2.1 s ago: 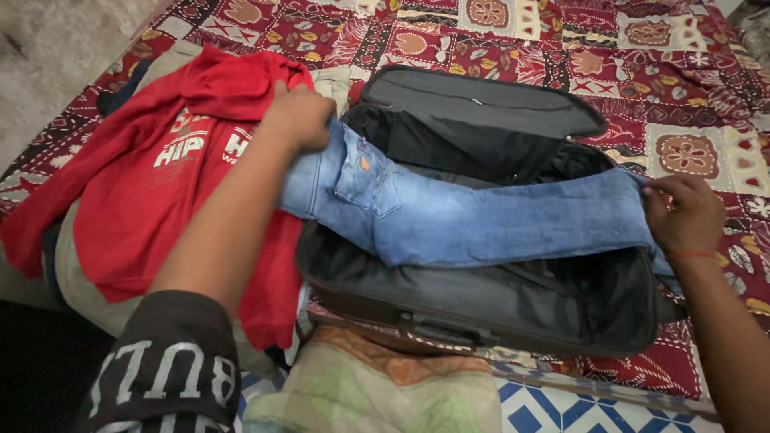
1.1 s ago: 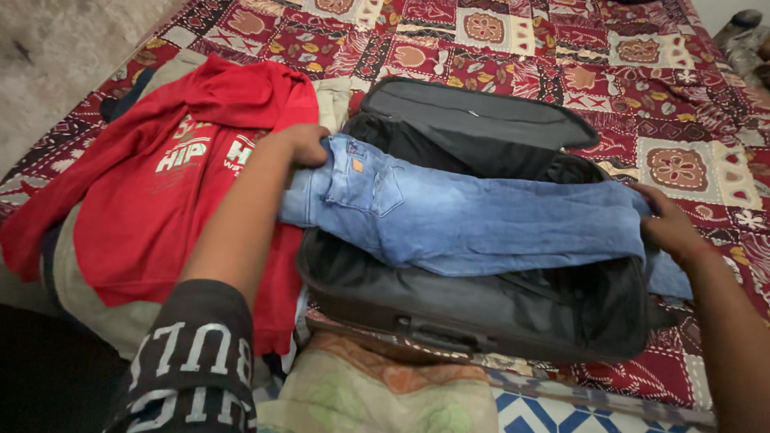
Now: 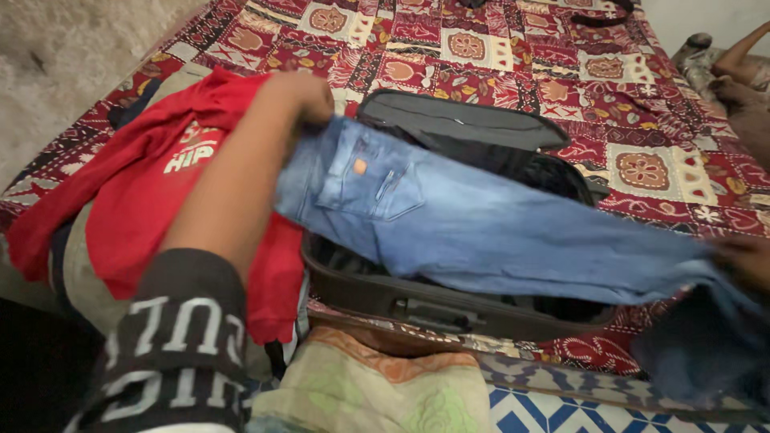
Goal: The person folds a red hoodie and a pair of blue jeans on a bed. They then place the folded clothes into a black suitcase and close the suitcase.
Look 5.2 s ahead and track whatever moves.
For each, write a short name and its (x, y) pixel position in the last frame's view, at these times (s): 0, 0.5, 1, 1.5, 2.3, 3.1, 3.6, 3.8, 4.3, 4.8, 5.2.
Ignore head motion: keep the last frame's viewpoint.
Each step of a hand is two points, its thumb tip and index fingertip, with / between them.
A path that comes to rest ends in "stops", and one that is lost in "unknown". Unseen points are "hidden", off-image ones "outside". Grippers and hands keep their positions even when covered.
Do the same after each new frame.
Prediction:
blue jeans: (481, 235) (484, 229) (444, 282) (421, 278) (406, 270) (544, 423) (436, 329) (433, 313) (436, 309) (437, 315) (436, 321)
left hand: (315, 121)/(321, 118) (277, 120)/(288, 109) (209, 280)/(222, 265) (246, 299)/(272, 283) (261, 281)/(288, 267) (384, 356)/(395, 306) (310, 251)/(315, 245) (303, 263)/(311, 260) (316, 239)/(319, 235) (379, 242)/(373, 216) (398, 256)/(393, 253)
right hand: (683, 254)/(686, 242) (727, 304)/(737, 302) (689, 412)/(701, 402) (579, 283)/(566, 278) (402, 192)/(399, 175) (608, 362)/(627, 318) (545, 328)/(563, 304) (592, 326)/(598, 321) (662, 271)/(642, 273) (589, 341)/(600, 339) (545, 406)/(560, 413)

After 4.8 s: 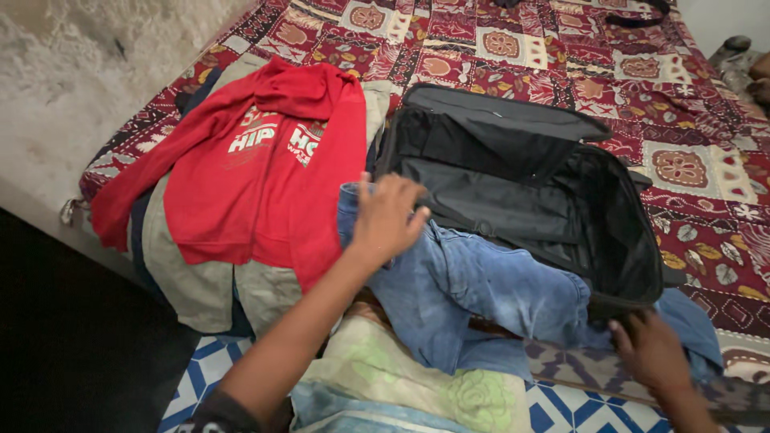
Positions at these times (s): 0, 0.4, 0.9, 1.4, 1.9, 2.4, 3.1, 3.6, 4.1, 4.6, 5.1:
blue jeans: (469, 291) (468, 297) (459, 288) (456, 287) (457, 291) (454, 290) (451, 291) (449, 291) (450, 291) stops
left hand: (425, 214)/(420, 190) (438, 231)/(430, 231) (430, 217)/(441, 209) (427, 214)/(432, 210) (427, 214)/(431, 209) (435, 226)/(436, 218) (425, 217)/(410, 207) (426, 215)/(405, 204) (425, 213)/(400, 209) (427, 211)/(407, 206) (434, 210)/(414, 207)
right hand: (613, 325)/(623, 324) (571, 382)/(584, 390) (452, 221)/(447, 201) (453, 217)/(454, 208) (451, 223)/(451, 209) (445, 222)/(446, 211) (434, 242)/(433, 229) (423, 238)/(434, 231) (439, 231)/(436, 209) (449, 225)/(442, 211) (445, 217)/(447, 209)

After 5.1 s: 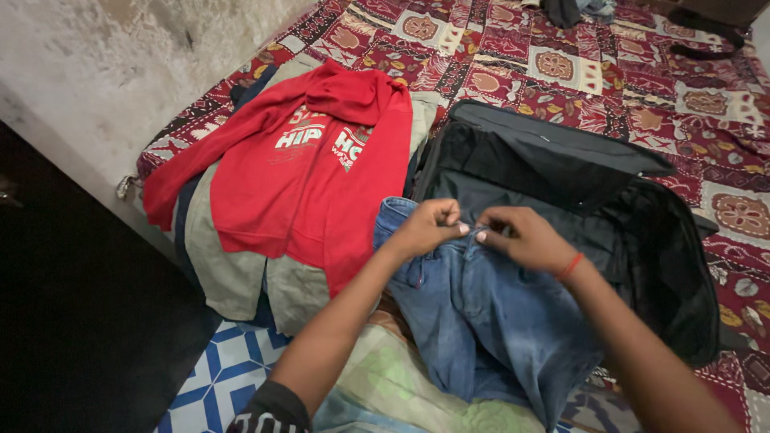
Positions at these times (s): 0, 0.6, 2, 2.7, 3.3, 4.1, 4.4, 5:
left hand: (468, 230)/(448, 225) (463, 234)/(456, 225) (462, 242)/(453, 225) (467, 236)/(466, 225) (465, 234)/(465, 216) (463, 230)/(461, 216) (463, 229)/(460, 214) (464, 229)/(454, 213)
right hand: (480, 239)/(482, 231) (469, 232)/(477, 236) (479, 271)/(476, 262) (513, 256)/(505, 250) (459, 270)/(492, 270) (468, 256)/(467, 242) (470, 256)/(470, 250) (473, 286)/(472, 273)

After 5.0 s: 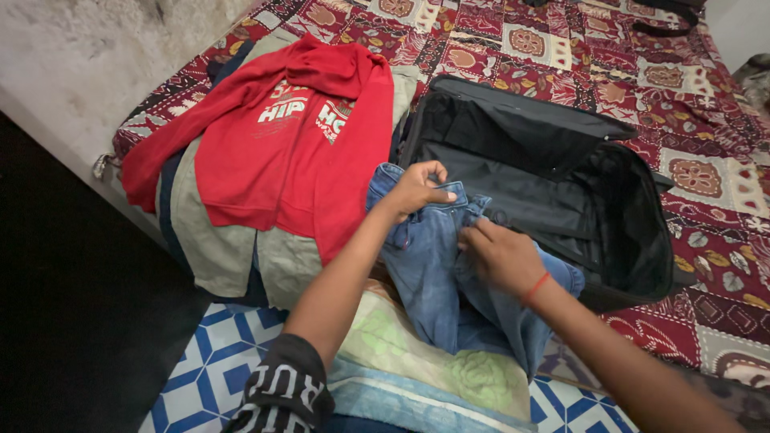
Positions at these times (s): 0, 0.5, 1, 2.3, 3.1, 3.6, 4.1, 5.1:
blue jeans: (460, 283) (461, 287) (458, 287) (461, 280) (471, 288) (474, 244) (390, 120) (344, 204)
left hand: (453, 198)/(443, 183) (453, 197)/(437, 182) (451, 196)/(436, 183) (452, 195)/(445, 183) (384, 202)/(389, 200) (346, 98)/(340, 81) outside (268, 103)/(269, 103)
right hand: (465, 250)/(464, 238) (470, 275)/(463, 258) (459, 279)/(463, 271) (463, 278)/(465, 288) (541, 216)/(530, 213) (641, 129)/(640, 113) outside (378, 106)/(371, 100)

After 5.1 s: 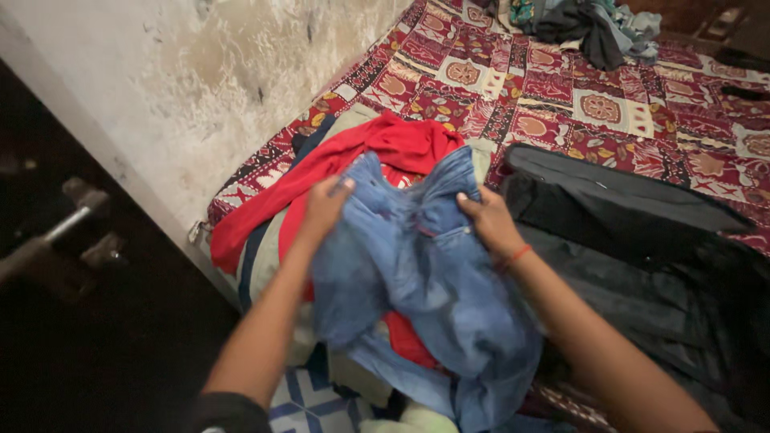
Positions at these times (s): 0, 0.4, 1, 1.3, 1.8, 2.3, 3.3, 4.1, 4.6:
blue jeans: (415, 289) (334, 189) (371, 193) (388, 170) (390, 189) (385, 178) (395, 188) (393, 158) (382, 165)
left hand: (349, 185)/(348, 182) (220, 16)/(220, 29) (328, 89)/(321, 85) (338, 55)/(332, 51) (337, 126)/(335, 133) (324, 150)/(321, 163) (308, 208)/(317, 215) (315, 194)/(324, 193) (326, 198)/(333, 199)
right hand: (459, 196)/(451, 188) (437, 129)/(435, 115) (462, 142)/(460, 138) (488, 114)/(491, 115) (463, 147)/(469, 139) (419, 163)/(423, 142) (389, 112)/(395, 107) (377, 84)/(394, 85) (354, 153)/(361, 133)

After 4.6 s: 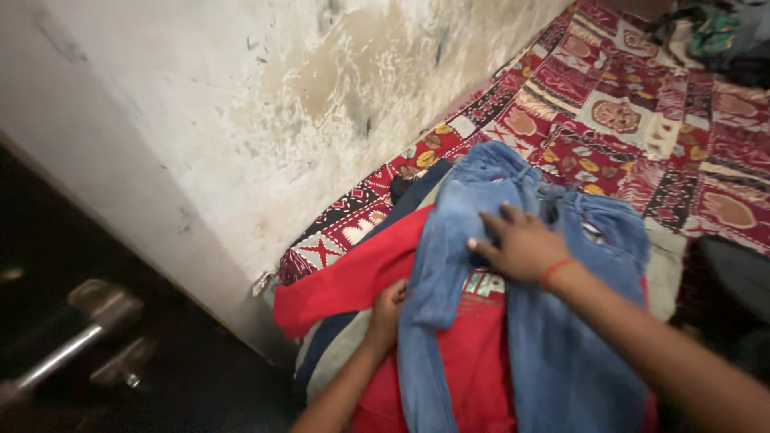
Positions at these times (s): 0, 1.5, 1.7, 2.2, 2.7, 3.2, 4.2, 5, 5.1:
blue jeans: (505, 265) (494, 277) (496, 281) (495, 279) (501, 288) (484, 287) (451, 273) (445, 269) (445, 269)
left hand: (418, 291)/(425, 291) outside (314, 412)/(311, 389) (381, 303)/(371, 304) (414, 353)/(403, 334) outside outside/(354, 424) (678, 303)/(639, 279) (678, 300)/(647, 280)
right hand: (470, 245)/(481, 212) (464, 284)/(477, 249) (464, 286)/(478, 250) (468, 287)/(481, 251) (473, 295)/(480, 258) (498, 413)/(489, 369) outside outside outside

